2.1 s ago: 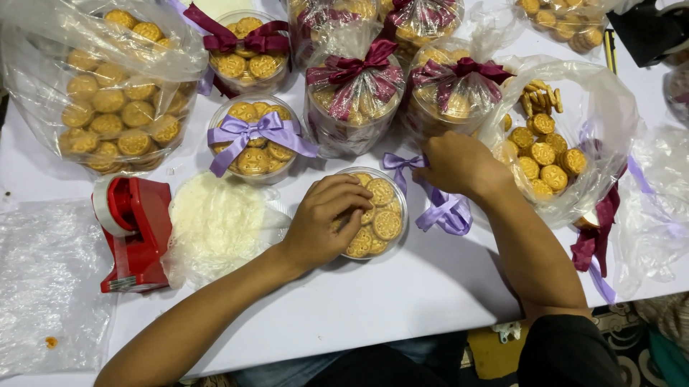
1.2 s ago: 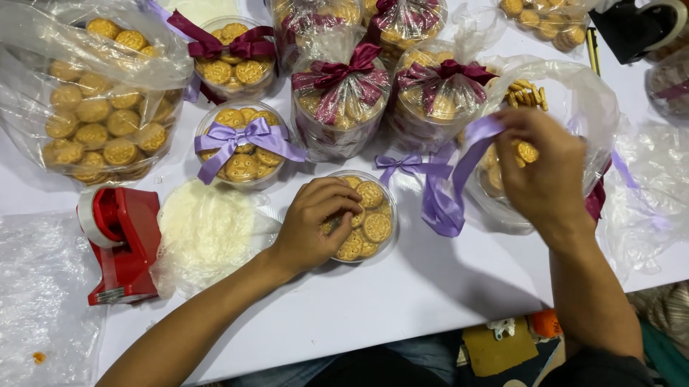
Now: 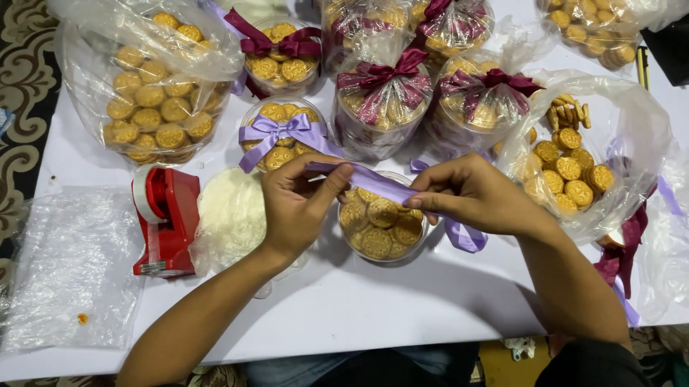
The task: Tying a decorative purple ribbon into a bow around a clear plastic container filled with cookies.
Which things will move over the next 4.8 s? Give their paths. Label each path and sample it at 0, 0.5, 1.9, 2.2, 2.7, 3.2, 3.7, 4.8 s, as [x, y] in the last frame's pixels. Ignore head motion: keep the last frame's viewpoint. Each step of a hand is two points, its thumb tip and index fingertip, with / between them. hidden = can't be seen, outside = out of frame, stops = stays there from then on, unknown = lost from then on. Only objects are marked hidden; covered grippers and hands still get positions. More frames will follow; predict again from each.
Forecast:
clear round plastic container of cookies: [381, 220] [381, 220] [374, 219] [374, 217] [389, 265] [394, 258] [394, 258] [366, 225]
long purple satin ribbon: [388, 189] [364, 220] [359, 268] [364, 267] [331, 268] [331, 266] [331, 261] [427, 217]
left hand: [351, 167]/[348, 167] [238, 206]/[235, 214] [289, 273]/[286, 272] [290, 273]/[286, 271] [290, 271]/[284, 274] [282, 263]/[276, 279] [298, 249]/[286, 277] [280, 209]/[260, 245]
right hand: [409, 204]/[410, 212] [522, 235]/[520, 245] [381, 279]/[344, 181] [390, 271]/[337, 180] [392, 330]/[361, 222] [452, 256]/[461, 257] [451, 245]/[450, 243] [453, 202]/[454, 203]

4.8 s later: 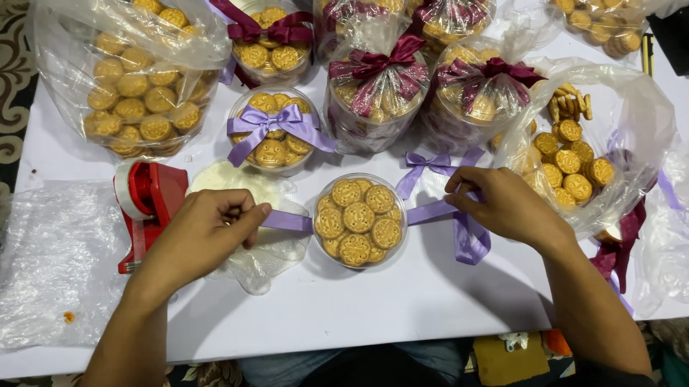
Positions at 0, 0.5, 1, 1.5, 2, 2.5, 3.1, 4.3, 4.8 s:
long purple satin ribbon: [422, 214] [432, 216] [374, 210] [356, 212] [363, 213] [365, 215] [344, 217] stops
left hand: [269, 206]/[248, 244] [364, 199]/[339, 217] [364, 195]/[356, 202] [343, 208]/[346, 203] [351, 272]/[362, 212] [352, 274]/[364, 215] [124, 251]/[90, 229] [132, 283]/[107, 268] [128, 281]/[111, 264]
right hand: [449, 198]/[450, 198] [484, 199]/[485, 195] [408, 219]/[386, 213] [389, 241]/[368, 217] [393, 238]/[372, 220] [395, 240]/[371, 220] [391, 239]/[370, 221] stops

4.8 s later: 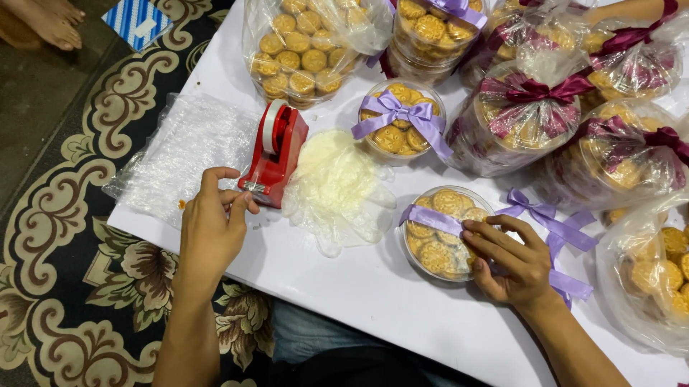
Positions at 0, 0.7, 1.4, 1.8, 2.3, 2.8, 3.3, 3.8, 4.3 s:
long purple satin ribbon: [436, 220] [444, 223] [460, 226] stops
left hand: [244, 196]/[237, 178] [416, 201]/[436, 172] [456, 227]/[483, 176] [453, 224]/[478, 184] [455, 229]/[480, 184] [455, 225]/[477, 195] [454, 224]/[475, 196] [454, 224]/[477, 195] [457, 223]/[479, 172]
right hand: [475, 259]/[462, 235] [476, 260]/[460, 236] [487, 238]/[475, 226] [465, 196]/[477, 177] [478, 207]/[482, 210] [466, 230]/[472, 224] [462, 232]/[468, 225] [461, 238]/[472, 219] [463, 223]/[474, 193]

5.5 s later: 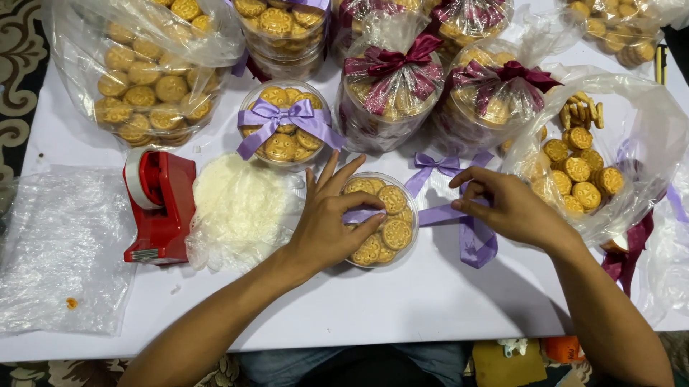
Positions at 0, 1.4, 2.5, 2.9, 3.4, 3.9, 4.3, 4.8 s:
long purple satin ribbon: [426, 216] [363, 219] [362, 218] [357, 216] [361, 216] stops
left hand: [379, 220]/[382, 207] [380, 253]/[371, 191] [360, 265]/[361, 223] [359, 264]/[362, 220] [361, 265]/[361, 223] [361, 264]/[359, 218] [360, 263]/[366, 224] [361, 263]/[364, 222]
right hand: [459, 207]/[455, 192] [389, 206]/[375, 186] [397, 245]/[368, 226] [399, 243]/[365, 219] [399, 243]/[368, 218] [400, 244]/[369, 224] stops

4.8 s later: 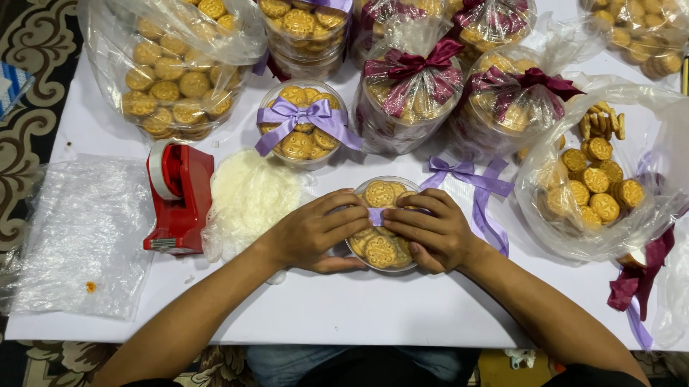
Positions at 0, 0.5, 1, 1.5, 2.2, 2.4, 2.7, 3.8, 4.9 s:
long purple satin ribbon: [376, 217] [365, 217] [363, 217] [362, 217] [363, 217] [363, 216] [365, 217] [390, 218] [378, 218]
small piece of clear tape: hidden hidden hidden hidden [151, 286] [211, 269] [353, 201] [375, 158] [375, 199]
left hand: [371, 262]/[376, 222] [249, 220]/[246, 197] [159, 228]/[142, 211] [150, 241]/[137, 228] [147, 275]/[134, 281] [214, 263]/[198, 263] [351, 225]/[346, 193] [376, 214]/[361, 133] [374, 211]/[366, 169]
right hand: [413, 245]/[384, 226] [412, 245]/[384, 225] [409, 243]/[385, 223] [408, 244]/[384, 224] [408, 243]/[384, 224] [408, 243]/[384, 223] [411, 242]/[384, 223] [375, 158]/[378, 133] [378, 219]/[378, 212]

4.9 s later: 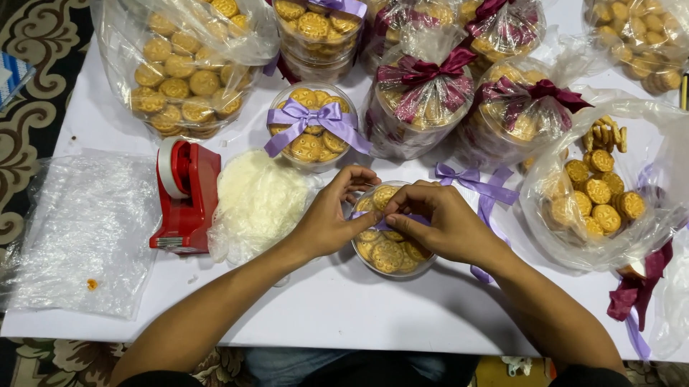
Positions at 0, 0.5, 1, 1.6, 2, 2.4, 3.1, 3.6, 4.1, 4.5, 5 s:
long purple satin ribbon: [385, 223] [385, 221] [384, 221] [382, 222] [382, 222] [387, 223] [393, 220] [391, 221] [389, 221] [396, 220] [411, 220]
small piece of clear tape: [383, 204] [381, 213] [383, 215] [381, 218] [380, 217] [381, 218] [384, 218] [384, 217] hidden hidden hidden
left hand: [381, 216]/[374, 174] [380, 214]/[371, 186] [378, 215]/[369, 188] [377, 214]/[367, 190] [378, 214]/[367, 190] [379, 215]/[366, 191] [378, 213]/[365, 191] [380, 214]/[368, 192] [391, 239]/[379, 188] [387, 238]/[388, 187] [390, 261]/[390, 239]
right hand: [386, 224]/[386, 217] [384, 228]/[385, 217] [388, 233]/[388, 222] [385, 233]/[386, 222] [386, 230]/[385, 220] [387, 234]/[386, 221] [385, 231]/[385, 183] [380, 206]/[386, 181] [383, 206]/[388, 183] [382, 200]/[381, 180] [430, 173]/[415, 166]

